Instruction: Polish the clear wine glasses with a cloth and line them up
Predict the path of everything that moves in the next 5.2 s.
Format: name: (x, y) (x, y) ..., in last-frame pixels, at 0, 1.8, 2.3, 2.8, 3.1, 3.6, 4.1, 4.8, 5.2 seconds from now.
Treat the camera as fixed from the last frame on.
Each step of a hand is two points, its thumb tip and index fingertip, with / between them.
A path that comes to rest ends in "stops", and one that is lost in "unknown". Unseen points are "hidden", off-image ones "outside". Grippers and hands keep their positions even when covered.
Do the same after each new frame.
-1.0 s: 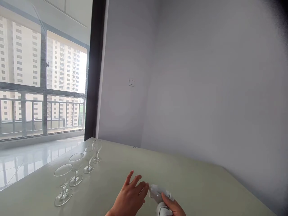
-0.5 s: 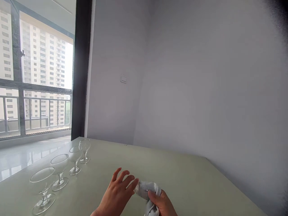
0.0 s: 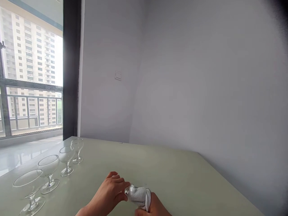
white polishing cloth: (142, 196) (141, 183) (149, 185) (144, 187) (143, 190) (139, 192) (138, 197) (139, 200) (132, 199)
clear wine glass: (131, 192) (136, 185) (137, 187) (137, 189) (136, 188) (136, 186) (124, 176) (119, 179) (116, 178)
left hand: (129, 195)/(130, 192) (139, 194)/(140, 199) unknown
right hand: (137, 213)/(137, 196) (136, 199)/(131, 193) (155, 177)/(141, 187) (145, 186)/(138, 193) (139, 195)/(140, 183) (131, 200)/(133, 208) (137, 198)/(133, 189) (135, 199)/(132, 192) (140, 188)/(130, 195)

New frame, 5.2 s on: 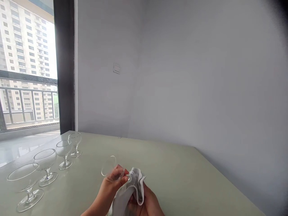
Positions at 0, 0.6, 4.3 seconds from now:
white polishing cloth: (130, 191) (132, 197) (118, 206)
clear wine glass: (115, 171) (118, 173) (175, 156)
clear wine glass: (27, 185) (27, 185) (87, 166)
left hand: (130, 178)/(128, 180) (125, 175)/(125, 175) (89, 171)/(88, 170)
right hand: (138, 180)/(128, 187) (136, 188)/(135, 192) (125, 202)/(126, 208)

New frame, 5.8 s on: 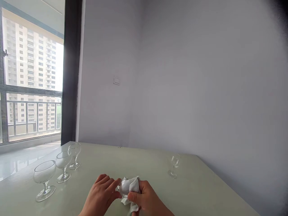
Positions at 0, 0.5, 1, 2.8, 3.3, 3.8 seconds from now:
white polishing cloth: (132, 190) (135, 187) (133, 188) (117, 191) hidden hidden
clear wine glass: (123, 187) (124, 184) (127, 182) (124, 177) (125, 179) (125, 181)
left hand: (121, 192)/(121, 186) (120, 190)/(121, 184) (118, 187)/(123, 180) (125, 195)/(125, 194) unknown
right hand: (129, 193)/(126, 193) (132, 184)/(129, 185) (133, 176)/(129, 181) (121, 188)/(126, 188) unknown

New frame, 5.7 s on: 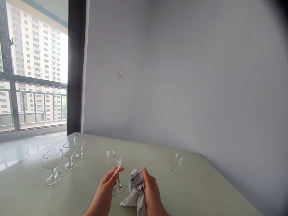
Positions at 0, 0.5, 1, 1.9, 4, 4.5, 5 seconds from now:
white polishing cloth: (136, 191) (133, 193) (131, 184) (131, 193) hidden (128, 209) (125, 208)
clear wine glass: (116, 167) (118, 189) (110, 187) (113, 167) (189, 162) (189, 165) (189, 165)
left hand: (119, 170)/(123, 170) (128, 187)/(126, 193) (124, 183)/(123, 187) (121, 172)/(123, 175) unknown
right hand: (144, 168)/(139, 181) (130, 179)/(128, 178) (130, 183)/(128, 187) (134, 177)/(129, 177) (184, 169)/(186, 171) (152, 185)/(152, 191) (136, 203)/(137, 187)

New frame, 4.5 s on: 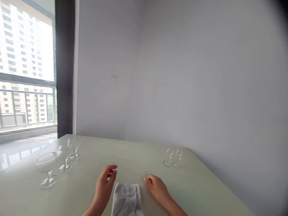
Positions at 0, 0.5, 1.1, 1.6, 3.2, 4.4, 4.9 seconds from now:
white polishing cloth: (127, 200) (123, 201) (133, 194) (139, 187) (140, 188) (144, 178) (141, 177)
clear wine glass: (48, 169) (45, 172) (106, 168) (128, 176) (135, 177) (133, 187) (137, 186)
left hand: (117, 170)/(117, 170) (52, 175)/(33, 176) (102, 173)/(101, 175) (125, 178)/(126, 181) (127, 182)/(131, 177) (130, 195)/(129, 200) (136, 183)/(135, 190)
right hand: (147, 178)/(147, 183) (133, 195)/(134, 181) (141, 177)/(141, 177) (139, 180)/(135, 179) (139, 183)/(137, 184) (148, 191)/(141, 190) (139, 184)/(139, 179)

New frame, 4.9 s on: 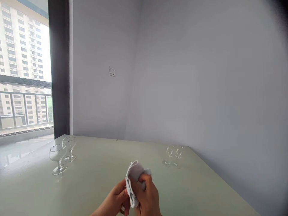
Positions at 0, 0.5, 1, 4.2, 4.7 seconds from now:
white polishing cloth: (135, 179) (138, 177) (131, 188) hidden hidden
clear wine glass: (131, 189) (135, 185) (128, 179) (183, 161) (190, 159)
left hand: (131, 186)/(131, 193) (129, 192)/(136, 201) (129, 185)/(125, 173) unknown
right hand: (135, 186)/(135, 181) (145, 172)/(137, 181) (135, 183)/(128, 186) (175, 167)/(175, 173) (185, 164)/(187, 166)

